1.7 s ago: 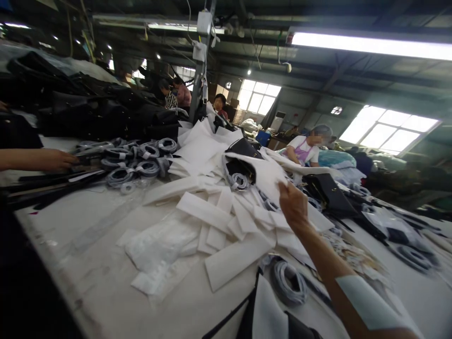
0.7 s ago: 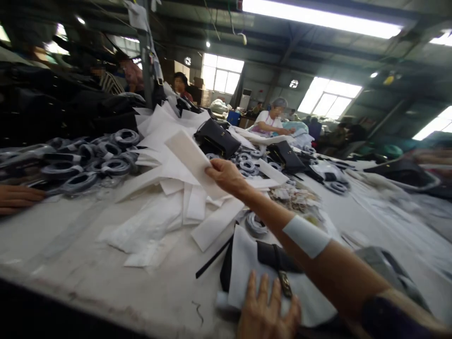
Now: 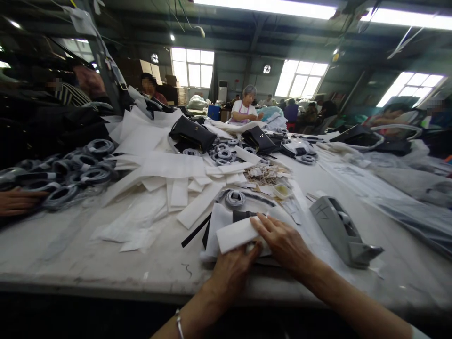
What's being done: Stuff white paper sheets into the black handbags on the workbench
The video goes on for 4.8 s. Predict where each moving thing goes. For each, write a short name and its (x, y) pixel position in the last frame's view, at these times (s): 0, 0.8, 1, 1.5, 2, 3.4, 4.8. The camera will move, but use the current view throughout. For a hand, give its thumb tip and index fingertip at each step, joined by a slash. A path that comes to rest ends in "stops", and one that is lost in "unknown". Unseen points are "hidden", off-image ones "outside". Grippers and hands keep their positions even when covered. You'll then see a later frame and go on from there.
thick white foam strip: (240, 234) (256, 234) (255, 234) (256, 238) (254, 240) (245, 226) hidden
left hand: (246, 257)/(261, 241) (250, 258)/(256, 247) (251, 259)/(256, 250) (247, 259)/(257, 245) (248, 256)/(257, 242) (235, 244)/(248, 232) unknown
right hand: (268, 233)/(252, 220) (259, 239)/(241, 226) (257, 245)/(242, 231) (259, 254)/(244, 236) (273, 255)/(256, 240) (254, 239)/(245, 225) (308, 216)/(306, 218)

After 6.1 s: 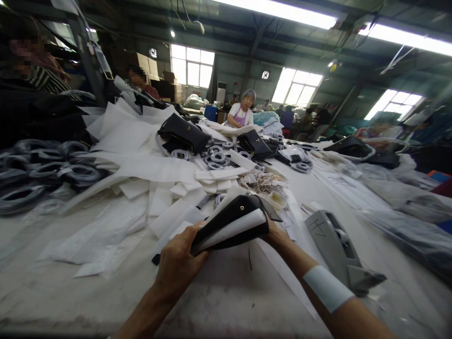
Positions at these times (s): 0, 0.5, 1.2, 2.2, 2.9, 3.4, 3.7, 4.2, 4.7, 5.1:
black handbag with white liner: (230, 225) (229, 238) (233, 246) stops
thick white foam strip: (215, 213) (226, 232) (235, 249) stops
long translucent paper strip: (268, 256) (274, 270) (250, 205) (260, 217) (254, 208) (252, 205) (251, 204) (251, 241) (264, 235) (260, 244)
left hand: (201, 244)/(205, 224) (215, 255)/(235, 235) (237, 278)/(253, 264) (236, 275)/(253, 264) (235, 275)/(253, 264) (237, 277)/(252, 264) (235, 276)/(252, 265) (236, 273)/(244, 261) (247, 273)/(257, 261) (251, 274)/(259, 264)
right hand: (250, 213)/(246, 210) (288, 290)/(285, 297) (254, 213)/(252, 214) (268, 223)/(269, 225) (256, 213)/(251, 209) unknown

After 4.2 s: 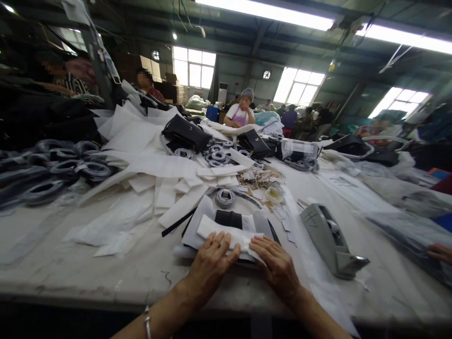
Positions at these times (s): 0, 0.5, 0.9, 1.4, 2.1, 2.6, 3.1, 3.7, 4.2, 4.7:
long translucent paper strip: (248, 229) (259, 224) (256, 232) (257, 234) (254, 236) (254, 237) (269, 306) (257, 256) (255, 241) (253, 241)
left hand: (233, 256)/(241, 246) (243, 256)/(253, 246) (246, 256)/(254, 248) (247, 268)/(258, 246) (251, 265)/(259, 254) (255, 261)/(259, 261) (253, 261)/(258, 262) (254, 272)/(259, 263) (262, 263)/(257, 259) (260, 261)/(258, 259)
right hand: (258, 256)/(249, 245) (277, 202)/(271, 204) (267, 242)/(260, 238) (268, 266)/(256, 254) (261, 260)/(259, 259) (276, 304)/(267, 292) (278, 314)/(265, 303) (271, 269)/(257, 264) (261, 248)/(259, 253) (261, 243)/(260, 252)

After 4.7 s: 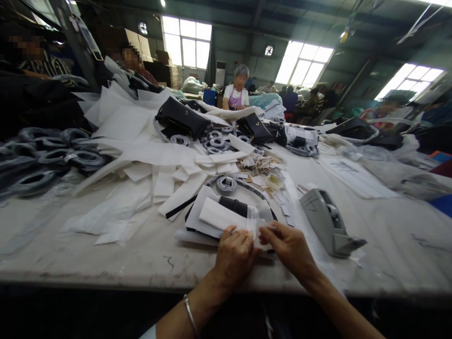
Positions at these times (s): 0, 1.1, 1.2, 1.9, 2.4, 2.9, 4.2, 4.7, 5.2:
left hand: (260, 246)/(257, 243) (260, 250)/(261, 241) (261, 252)/(262, 241) (259, 253)/(261, 238) (254, 249)/(262, 238) (255, 249)/(262, 238) (257, 249)/(261, 237) (257, 251)/(261, 238) (190, 237)/(202, 224)
right hand: (261, 229)/(260, 237) (265, 203)/(264, 190) (264, 211)/(265, 195) (307, 214)/(303, 205) (347, 223)/(346, 230) (364, 256)/(372, 271) (240, 195)/(238, 186) (241, 216)/(235, 203) (233, 234)/(232, 213)

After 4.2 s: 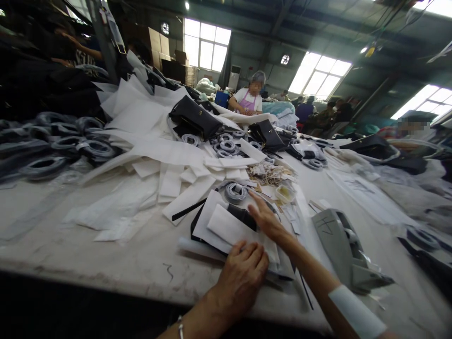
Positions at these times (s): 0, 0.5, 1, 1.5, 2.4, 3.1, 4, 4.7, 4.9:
black handbag with white liner: (240, 234) (240, 234) (240, 234) (240, 234) (240, 234) (240, 234) (242, 231) (244, 225) (244, 222)
thick white foam strip: (240, 233) (240, 233) (240, 233) (240, 233) (240, 233) (240, 233) (245, 230) (242, 213) (240, 208)
long translucent paper strip: (268, 245) (269, 242) (270, 239) (270, 239) (270, 239) (270, 239) (268, 235) (265, 222) (263, 217)
long translucent paper strip: (321, 259) (321, 259) (321, 259) (321, 259) (321, 259) (321, 259) (321, 259) (317, 255) (286, 265)
left hand: (265, 269)/(270, 256) (266, 271)/(271, 257) (194, 245)/(209, 234) (207, 248)/(213, 242) (213, 252)/(224, 240) (211, 249)/(224, 237) (209, 245)/(221, 235) (199, 240)/(210, 224) (198, 240)/(207, 222)
right hand: (250, 206)/(248, 195) (252, 230)/(245, 214) (240, 248)/(240, 223) (223, 247)/(224, 224) (231, 253)/(224, 236) (219, 255)/(223, 235) (289, 241)/(283, 232) (320, 252)/(317, 250) (282, 261)/(280, 259)

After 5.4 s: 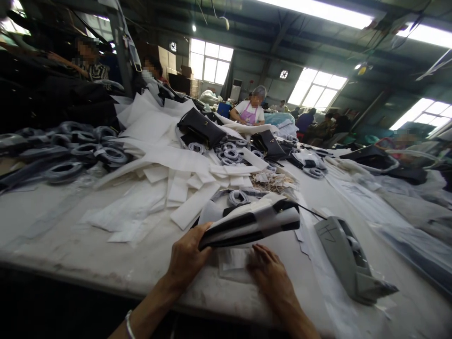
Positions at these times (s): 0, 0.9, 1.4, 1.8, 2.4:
black handbag with white liner: (249, 222) (226, 198) (230, 201) (248, 243) (248, 243)
thick white foam strip: (244, 207) (215, 190) (222, 190) (251, 245) (251, 244)
long translucent paper strip: (267, 217) (235, 190) (241, 191) (279, 250) (280, 249)
long translucent paper strip: (239, 264) (237, 237) (234, 244) (228, 291) (229, 207)
left hand: (205, 242)/(211, 224) (203, 233)/(197, 220) (206, 233)/(201, 217) (215, 252)/(228, 242) (222, 260)/(231, 248)
right hand: (257, 260)/(254, 247) (246, 213)/(244, 203) (238, 244)/(236, 241) unknown

